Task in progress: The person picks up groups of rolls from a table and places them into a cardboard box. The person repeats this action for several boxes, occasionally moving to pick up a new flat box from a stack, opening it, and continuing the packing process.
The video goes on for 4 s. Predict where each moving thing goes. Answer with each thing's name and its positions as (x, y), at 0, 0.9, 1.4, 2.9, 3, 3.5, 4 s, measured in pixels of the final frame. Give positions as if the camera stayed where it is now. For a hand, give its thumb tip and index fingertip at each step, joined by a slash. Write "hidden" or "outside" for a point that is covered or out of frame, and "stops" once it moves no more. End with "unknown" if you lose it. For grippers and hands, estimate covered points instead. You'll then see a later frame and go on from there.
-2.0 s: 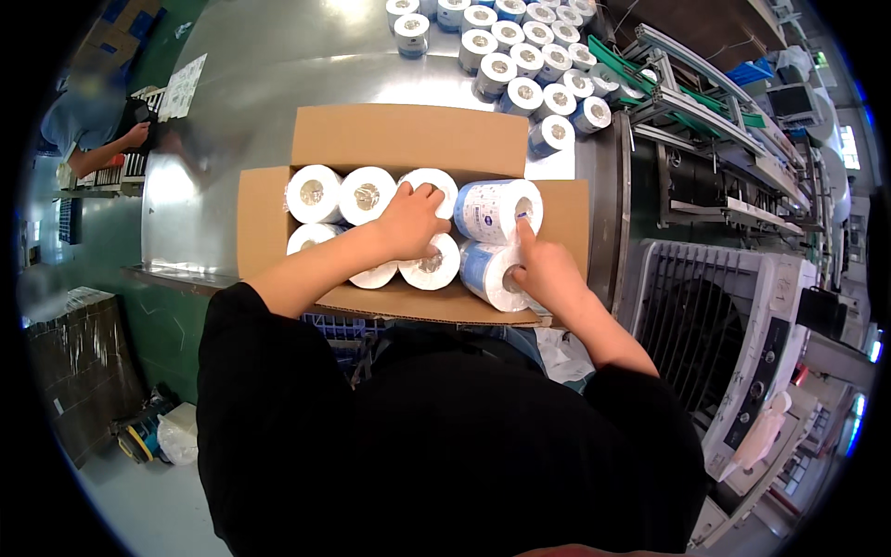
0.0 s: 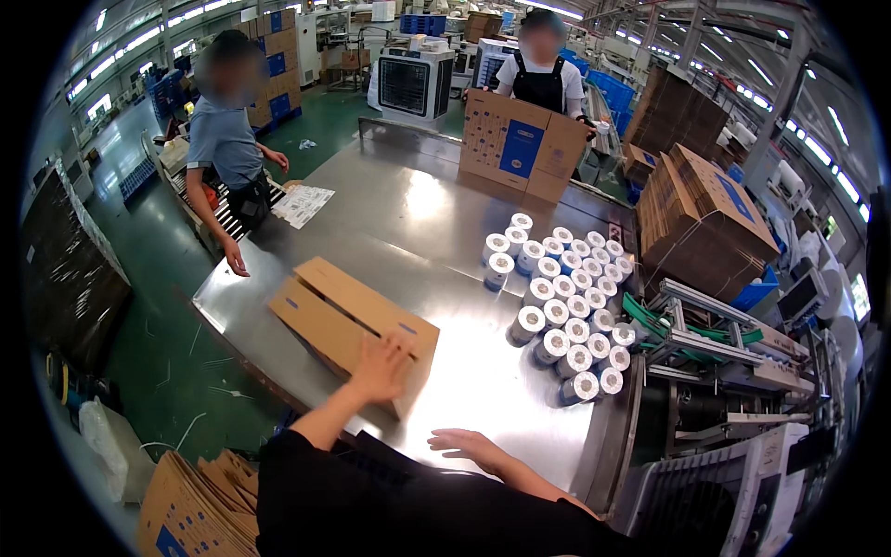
cardboard box: (355, 331) (277, 183) (277, 183) (277, 183) (277, 183) hidden hidden
cardboard box: (188, 518) outside (184, 548) outside outside (602, 510) (573, 457)
left hand: (398, 381)/(400, 338) (226, 519)/(205, 506) (188, 474)/(177, 466) (223, 516)/(217, 486) (297, 543)/(323, 529) (343, 409)/(345, 387) (440, 424)/(454, 399)
right hand: (449, 435)/(437, 434) (486, 485)/(489, 486) (490, 490)/(498, 492) (457, 431)/(458, 404) (472, 440)/(485, 385) (575, 444)/(588, 436) (585, 404)/(604, 382)

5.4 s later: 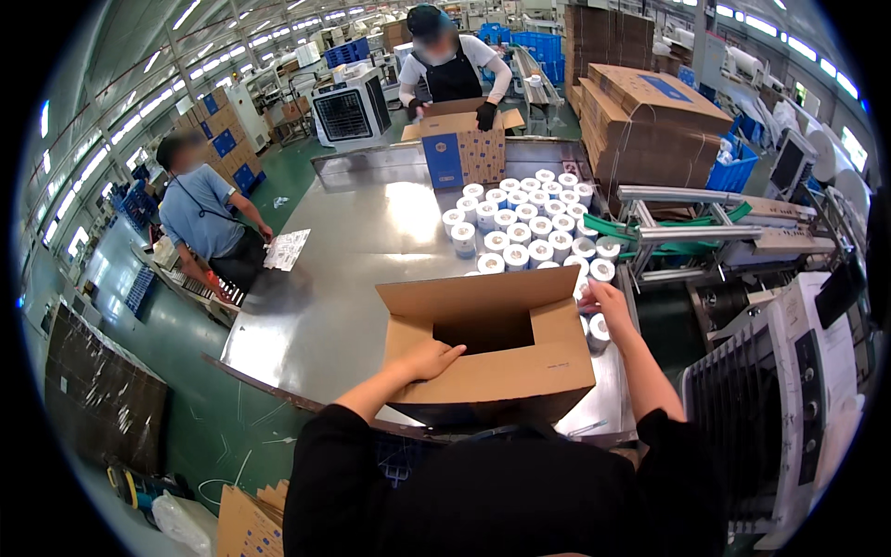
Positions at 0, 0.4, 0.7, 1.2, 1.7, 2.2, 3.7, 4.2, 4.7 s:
cardboard box: (487, 348) (495, 349) (462, 361) (463, 386) (514, 376) (487, 379) (479, 443) (475, 429) (475, 429)
pair of wrapped paper rolls: hidden hidden hidden hidden hidden hidden (496, 317) (491, 316) (442, 262)
pair of wrapped paper rolls: hidden hidden hidden hidden hidden hidden (589, 337) (592, 357) (651, 303)
left hand: (472, 351)/(462, 362) (427, 277)/(417, 277) (389, 338)/(383, 317) (353, 345)/(381, 350) (409, 358)/(409, 351) (391, 336)/(383, 334) (503, 362)/(503, 355) (498, 347)/(504, 340) (435, 259)/(437, 251)
right hand: (582, 295)/(581, 302) (566, 358)/(582, 322) (540, 336)/(541, 319) (539, 366)/(533, 343) (411, 348)/(417, 356) (584, 380)/(600, 357) (578, 395)/(575, 398) (578, 363)/(604, 357) (657, 332)/(676, 311)

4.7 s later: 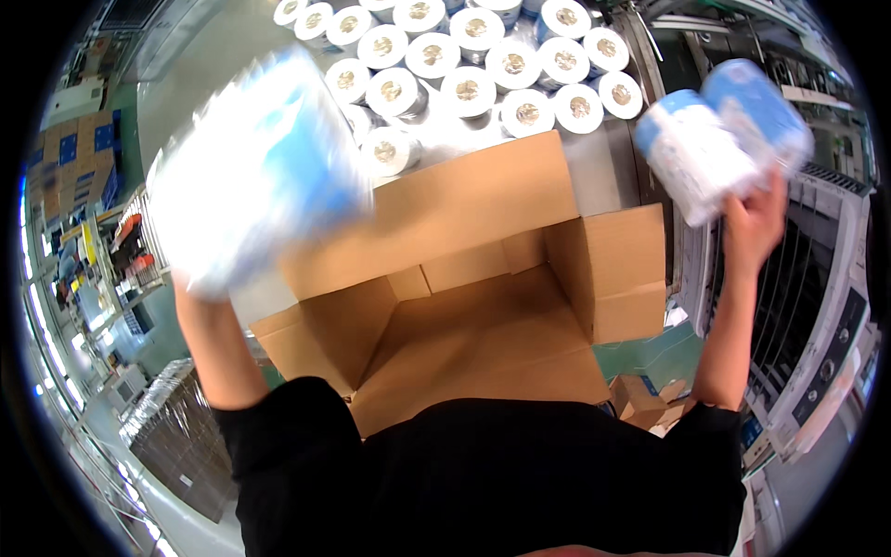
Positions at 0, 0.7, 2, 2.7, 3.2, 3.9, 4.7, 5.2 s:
pair of wrapped paper rolls: (258, 174) (367, 306) (353, 296) (353, 296) (353, 296) (353, 296) hidden hidden
pair of wrapped paper rolls: (724, 139) (412, 288) (386, 287) (386, 287) (386, 287) (386, 287) (386, 287) hidden
pair of wrapped paper rolls: hidden (362, 142) (281, 222) (446, 270) (419, 281) stops
pair of wrapped paper rolls: (553, 111) (553, 111) (628, 59) (493, 268) (482, 262) stops
pair of wrapped paper rolls: hidden hidden hidden hidden (353, 96) (243, 123) (333, 312) (339, 322)
pair of wrapped paper rolls: hidden (556, 121) (556, 121) (556, 121) (565, 125) (560, 140) (390, 307) (379, 308)
pair of wrapped paper rolls: hidden hidden hidden hidden hidden hidden (400, 115) (414, 100)
left hand: (239, 188)/(237, 155) (385, 312)/(384, 297) (234, 237)/(245, 211) (448, 291)/(452, 270) (358, 114)/(352, 86) (212, 168)/(212, 149) (340, 327)/(343, 314) (415, 118)/(408, 92)
right hand: (723, 190)/(754, 156) (427, 313)/(411, 282) (656, 91)/(677, 53) (502, 290)/(499, 266) (585, 142)/(579, 105) (568, 154)/(568, 117) (406, 324)/(388, 287) (394, 285)/(384, 268)

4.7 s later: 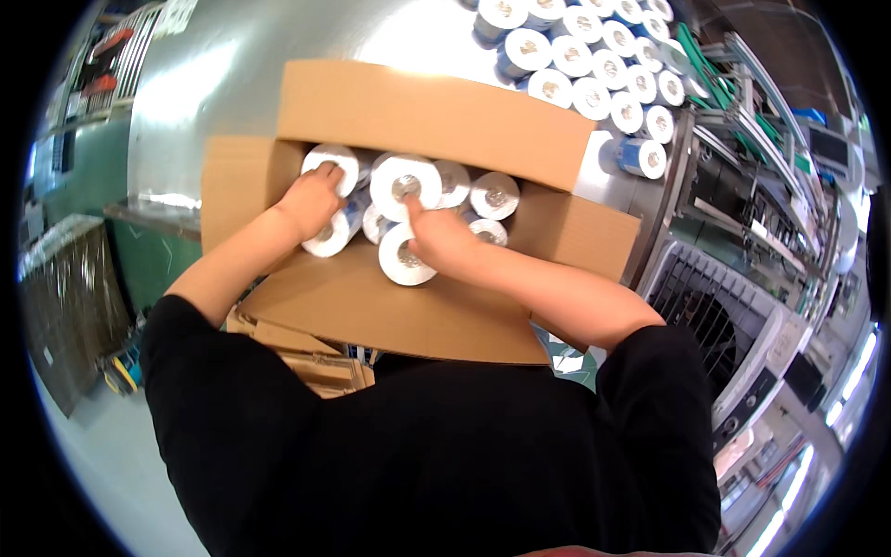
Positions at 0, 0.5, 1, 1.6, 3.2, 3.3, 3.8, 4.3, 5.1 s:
pair of wrapped paper rolls: (537, 70) (529, 67) (522, 74) (519, 244) (473, 209) stops
pair of wrapped paper rolls: (608, 106) (608, 106) (597, 114) (699, 128) (528, 217) stops
pair of wrapped paper rolls: hidden hidden hidden hidden (473, 10) (459, 23) (293, 156) (323, 201) (308, 183)
pair of wrapped paper rolls: hidden (657, 137) (657, 137) hidden (628, 177) (624, 170) (633, 172) (465, 237) (402, 214)
left hand: (332, 217)/(340, 206) (521, 79)/(524, 58) (526, 89)/(525, 71) (461, 198)/(471, 182) (462, 17)/(479, 10) (459, 21)/(475, 12) (274, 73)/(300, 68) (314, 227)/(334, 207) (552, 92)/(545, 63)
right hand: (416, 242)/(415, 199) (462, 191)/(451, 173) (582, 112)/(615, 124) (710, 172)/(742, 151) (621, 199)/(630, 208) (617, 198)/(630, 205) (630, 185)/(646, 165) (484, 287)/(472, 209) (607, 159)/(606, 119)

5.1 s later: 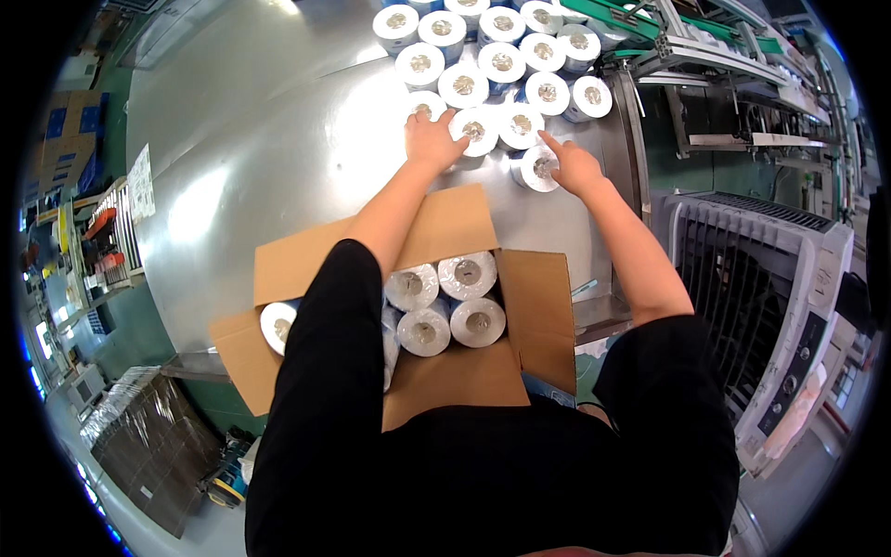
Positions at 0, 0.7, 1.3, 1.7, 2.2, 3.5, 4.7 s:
cardboard box: (411, 306) (411, 306) (411, 306) (411, 306) (380, 284) (256, 276) (141, 203)
cardboard box: hidden hidden hidden hidden hidden (313, 531) (386, 546)
pair of wrapped paper rolls: (448, 123) (373, 99) (409, 318) (407, 323) (407, 323) hidden hidden
pair of wrapped paper rolls: (530, 146) (556, 151) (480, 352) (467, 323) hidden hidden hidden
left hand: (468, 140)/(449, 113) (303, 121)/(318, 104) (410, 332)/(418, 321) (302, 339)/(279, 309) (336, 372)/(328, 360) (344, 333)/(310, 309) (396, 485)/(382, 498)
right hand: (559, 172)/(540, 130) (566, 178)/(584, 147) (510, 372)/(491, 329) (527, 314)/(545, 281) (430, 299)/(453, 290) (446, 333)/(451, 309) (508, 321)/(506, 308)

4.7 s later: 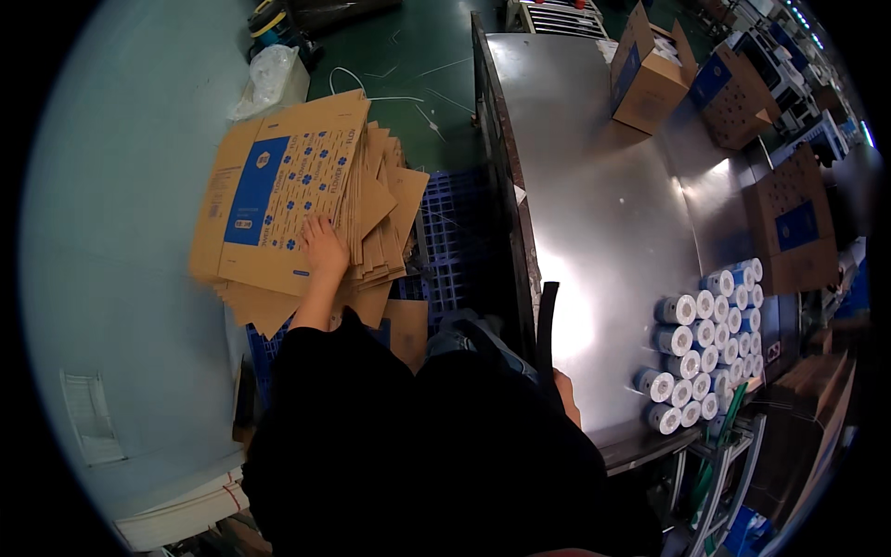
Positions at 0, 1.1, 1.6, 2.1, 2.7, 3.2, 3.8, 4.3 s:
cardboard box: (278, 195) (350, 176) (709, 401) (712, 403) (710, 383) (702, 399) (683, 399) (669, 337)
left hand: (345, 233)/(327, 209) (379, 208)/(393, 180) (622, 359)/(640, 358) (650, 244)/(675, 232) (642, 198)/(630, 169) (621, 321)/(603, 295) (720, 268)/(714, 258) (658, 218)/(677, 212)
right hand: (540, 374)/(544, 372) (577, 366)/(585, 358) (642, 405)/(652, 399) (656, 440)/(686, 431) (625, 449)/(620, 457) (654, 384)/(655, 375) (642, 406)/(671, 416) (636, 380)/(637, 375)

